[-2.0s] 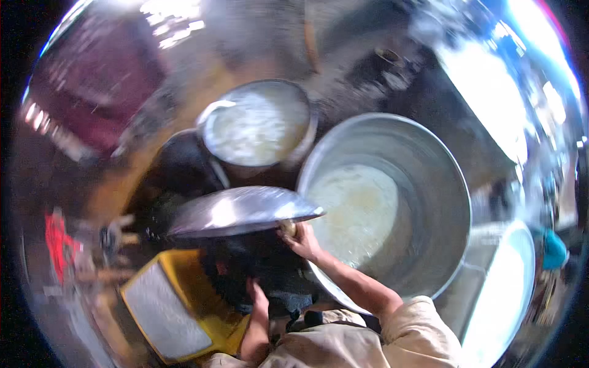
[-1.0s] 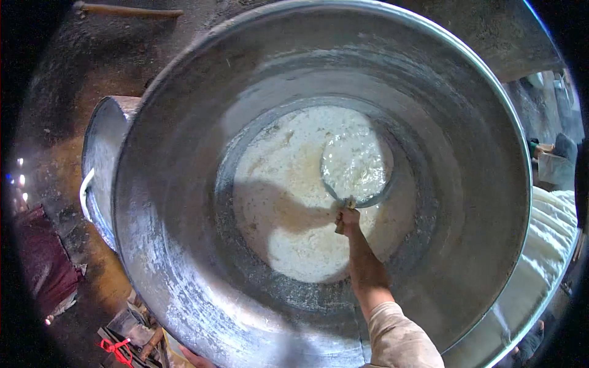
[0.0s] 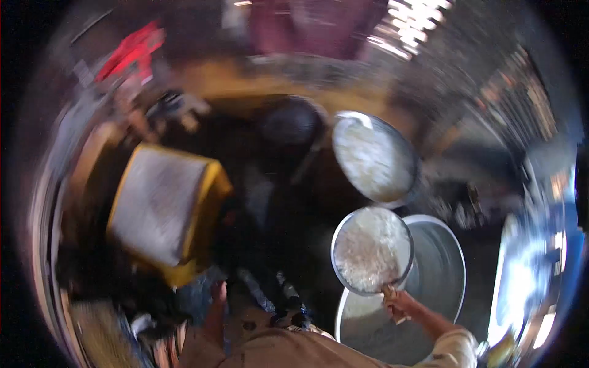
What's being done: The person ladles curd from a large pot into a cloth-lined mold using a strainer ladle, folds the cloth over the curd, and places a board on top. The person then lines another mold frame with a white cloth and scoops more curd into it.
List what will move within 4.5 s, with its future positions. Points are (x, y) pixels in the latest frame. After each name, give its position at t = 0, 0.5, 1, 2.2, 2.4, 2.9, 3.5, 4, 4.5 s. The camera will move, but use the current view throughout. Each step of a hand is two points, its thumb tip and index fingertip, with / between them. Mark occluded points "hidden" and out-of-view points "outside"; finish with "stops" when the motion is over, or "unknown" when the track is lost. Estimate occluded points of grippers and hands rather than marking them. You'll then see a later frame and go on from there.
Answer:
metal strainer ladle with wooden handle: (372, 251) (187, 214) (153, 214) (220, 153) (351, 233) (397, 295) (362, 259) (351, 277) (383, 308)
left hand: (228, 285)/(226, 285) (153, 260)/(135, 254) (159, 265)/(148, 260) (213, 258)/(194, 246) (289, 258)/(281, 248) (367, 248)/(354, 251) (355, 250)/(339, 253) (368, 248)/(358, 246) (307, 250)/(302, 238)
right hand: (386, 301)/(387, 303) (199, 254)/(202, 253) (170, 229)/(173, 230) (254, 207)/(265, 199) (369, 265)/(373, 259) (380, 309)/(379, 311) (357, 281)/(358, 279) (351, 307)/(350, 306) (385, 346)/(388, 347)

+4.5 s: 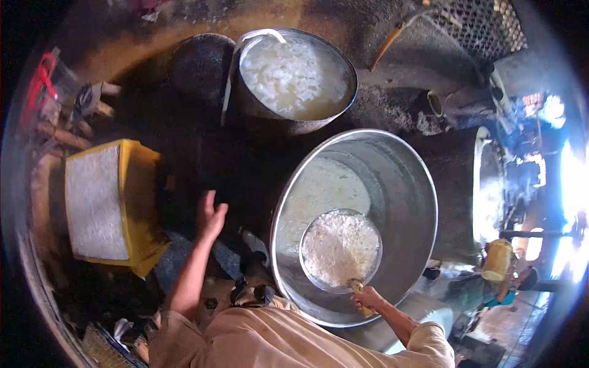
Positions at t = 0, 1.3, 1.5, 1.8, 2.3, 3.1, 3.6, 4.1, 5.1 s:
metal strainer ladle with wooden handle: (341, 251) (101, 238) (95, 244) (89, 242) (75, 214) (124, 133) (239, 244) (280, 234) hidden
left hand: (221, 206)/(213, 193) (101, 296)/(86, 292) (101, 294)/(87, 292) (96, 296)/(85, 294) (96, 295)/(86, 294) (103, 298)/(84, 294) (105, 296)/(87, 292) (107, 292)/(92, 286) (94, 296)/(95, 295)
right hand: (352, 298)/(356, 298) (122, 264)/(128, 261) (114, 263)/(117, 262) (102, 247)/(103, 245) (82, 202)/(81, 198) (148, 127)/(151, 133) (265, 246)/(262, 226) (318, 253)/(297, 232) (67, 155)/(66, 155)

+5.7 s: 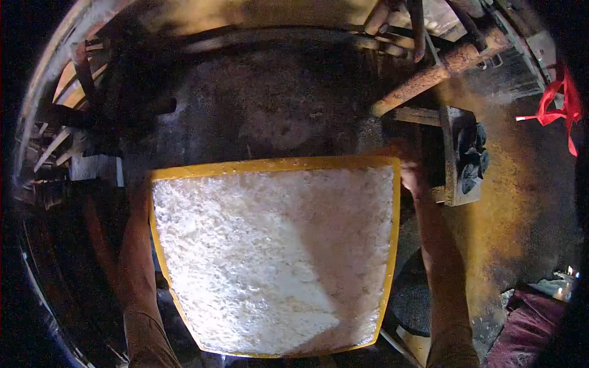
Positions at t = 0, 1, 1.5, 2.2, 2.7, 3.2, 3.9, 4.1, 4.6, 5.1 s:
yellow cloth: (276, 258) (278, 251) (282, 242) (272, 335) (275, 271) (276, 265) (276, 258) (276, 256) (288, 276) (288, 276)
left hand: (145, 154)/(147, 151) (173, 261)/(173, 252) (205, 326)/(203, 320) outside (185, 346)/(185, 342) (168, 302)/(183, 287) (177, 293)/(186, 285) (180, 297)/(190, 289) (184, 287)/(194, 284) (204, 349)/(212, 343)
right hand: (394, 162)/(397, 145) (391, 246)/(386, 244) (361, 310)/(359, 307) outside (381, 339)/(381, 338) (394, 287)/(384, 298) (393, 288)/(386, 285) (377, 314)/(381, 306) outside outside

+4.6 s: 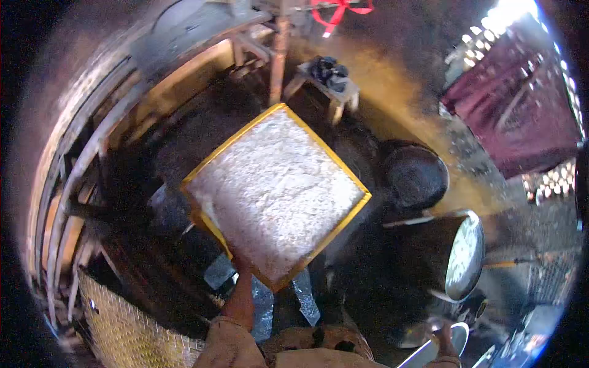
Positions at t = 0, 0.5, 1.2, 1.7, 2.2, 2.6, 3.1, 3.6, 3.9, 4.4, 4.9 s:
metal strainer ladle with wooden handle: (417, 333) (429, 337) (410, 359) (390, 348) (358, 339) (363, 349) outside (418, 350) (357, 280) (287, 216) (287, 215)
left hand: (233, 247)/(239, 245) (273, 285)/(278, 282) (435, 339)/(429, 334) (435, 337)/(425, 330) (433, 336)/(423, 329) (433, 336)/(424, 334) (414, 340)/(413, 333) (279, 287)/(263, 271) (242, 265)/(226, 243) (240, 254)/(221, 237) (235, 249)/(217, 236)
right hand: (432, 327)/(441, 321) (435, 342)/(438, 342) outside (381, 366)/(381, 367) (355, 360)/(354, 355) outside/(360, 367) outside outside (348, 328)/(346, 329) (285, 272)/(285, 272) (301, 263)/(304, 269)

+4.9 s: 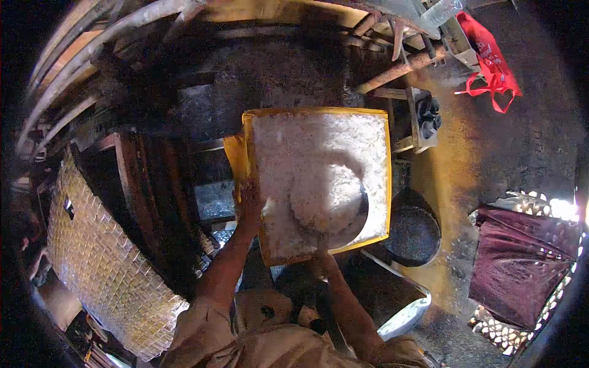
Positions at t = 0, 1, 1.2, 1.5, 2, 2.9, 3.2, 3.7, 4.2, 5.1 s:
metal strainer ladle with wooden handle: (329, 201) (387, 237) (417, 322) outside (276, 357) outside outside (348, 262) (347, 202) (367, 325)
left hand: (263, 202)/(255, 182) (324, 277)/(326, 264) (334, 313)/(338, 304) (339, 359)/(337, 354) (340, 365)/(335, 356) (338, 366)/(335, 362) (328, 331)/(328, 325) (272, 254)/(268, 241) (268, 239)/(261, 220) (258, 291)/(253, 286)
right hand: (315, 250)/(313, 255) (374, 266)/(369, 265) (382, 341)/(385, 340) outside (268, 353)/(268, 353) outside outside (323, 302)/(323, 303) (333, 248)/(334, 250) (370, 346)/(373, 343)

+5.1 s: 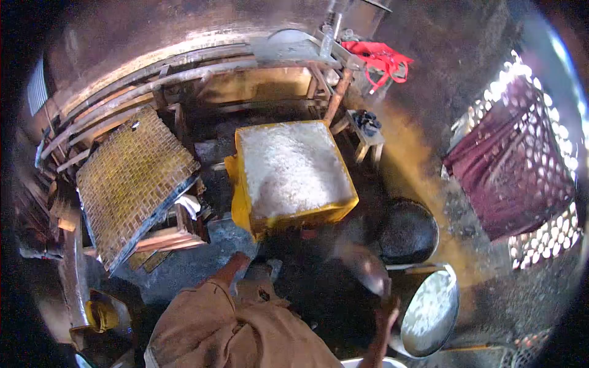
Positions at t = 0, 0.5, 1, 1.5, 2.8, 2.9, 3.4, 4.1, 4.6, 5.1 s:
metal strainer ladle with wooden handle: (363, 267) (370, 348) (373, 346) hidden hidden hidden hidden hidden hidden hidden
yellow cloth: (291, 175) (291, 175) (291, 175) (291, 175) (322, 174) (326, 169) (323, 148) (297, 164) (296, 172) (293, 178)
left hand: (249, 258)/(245, 257) (255, 270)/(251, 269) (295, 241)/(294, 243) (280, 181)/(279, 183) (344, 144)/(344, 144) (346, 130)/(346, 130) (314, 77)/(315, 76) (247, 115)/(246, 116) (263, 168)/(262, 168) (276, 231)/(273, 233)
right hand: (382, 298)/(385, 296) (383, 366)/(393, 359) (391, 339)/(395, 337) (384, 211)/(385, 209) (380, 174)/(382, 173) (383, 175)/(385, 175) (378, 177)/(382, 181) (312, 198)/(315, 202) (298, 214)/(300, 216) (335, 218)/(333, 220)

